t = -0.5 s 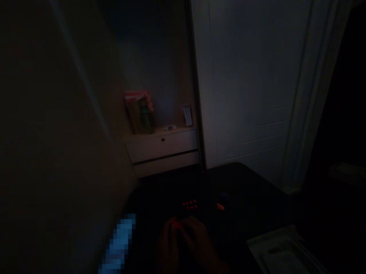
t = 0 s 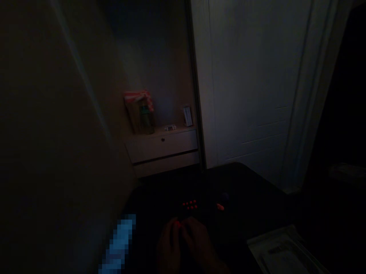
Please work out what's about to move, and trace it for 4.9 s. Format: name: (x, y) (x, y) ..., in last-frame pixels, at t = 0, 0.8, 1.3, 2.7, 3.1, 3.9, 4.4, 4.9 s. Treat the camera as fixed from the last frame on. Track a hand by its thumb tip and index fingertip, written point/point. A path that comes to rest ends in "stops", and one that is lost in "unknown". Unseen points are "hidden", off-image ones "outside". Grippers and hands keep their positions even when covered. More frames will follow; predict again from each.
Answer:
left hand: (176, 225)/(177, 220) (176, 225)/(174, 220) (175, 228)/(173, 222) (175, 227)/(176, 222) (178, 228)/(177, 225) (175, 230)/(176, 225) (174, 229)/(175, 225) (171, 231)/(173, 224)
right hand: (183, 227)/(178, 229) (183, 224)/(177, 224) (180, 225)/(179, 227) (184, 221)/(180, 222) (184, 222)/(181, 225) (181, 226)/(181, 231) (183, 222)/(181, 222) (177, 225)/(179, 229)

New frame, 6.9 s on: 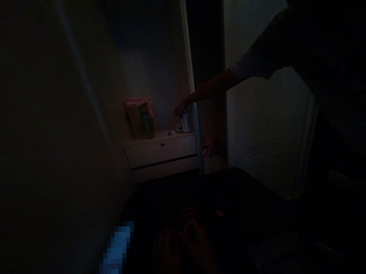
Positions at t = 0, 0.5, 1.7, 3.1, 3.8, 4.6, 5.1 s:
right hand: (181, 231)/(184, 234) (181, 230)/(181, 230) (186, 226)/(181, 226) (191, 218)/(190, 225) (189, 221)/(188, 228) (189, 223)/(190, 232) (187, 219)/(181, 219)

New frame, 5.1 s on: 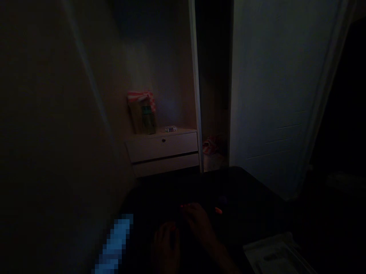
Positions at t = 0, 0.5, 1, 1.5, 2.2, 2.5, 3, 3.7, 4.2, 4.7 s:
right hand: (185, 214)/(180, 213) (183, 209)/(180, 210) (184, 209)/(181, 211) (184, 209)/(181, 210) (188, 210)/(181, 208) (189, 212)/(183, 207) (185, 220)/(179, 212) (184, 220)/(179, 211) (184, 219)/(180, 209) (178, 231)/(171, 223)

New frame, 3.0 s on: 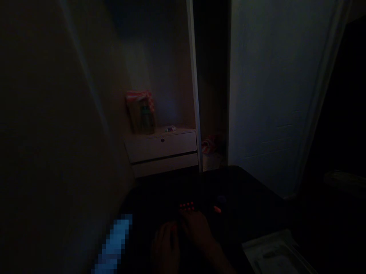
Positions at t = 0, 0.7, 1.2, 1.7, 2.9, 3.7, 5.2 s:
right hand: (184, 220)/(178, 211) (183, 220)/(178, 211) (184, 219)/(179, 209) (177, 231)/(170, 223) (178, 224)/(177, 225) (178, 221)/(176, 222) (182, 220)/(180, 221)

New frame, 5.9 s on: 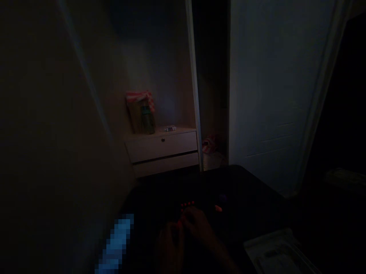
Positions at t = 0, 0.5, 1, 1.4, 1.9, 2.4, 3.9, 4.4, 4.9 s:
right hand: (184, 217)/(181, 218) (185, 214)/(179, 213) (187, 214)/(179, 211) (187, 214)/(179, 209) (184, 215)/(179, 214) (183, 216)/(181, 219) (184, 217)/(181, 216) (183, 218)/(180, 219) (183, 219)/(180, 220)

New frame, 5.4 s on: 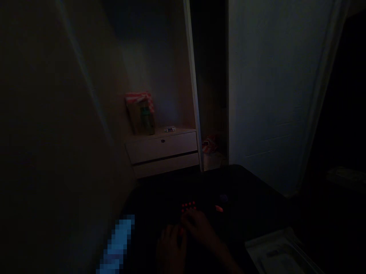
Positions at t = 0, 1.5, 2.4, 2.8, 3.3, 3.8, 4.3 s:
left hand: (180, 231)/(180, 228) (171, 235)/(179, 224) (179, 230)/(179, 229) (173, 228)/(176, 224) (175, 233)/(182, 230) stops

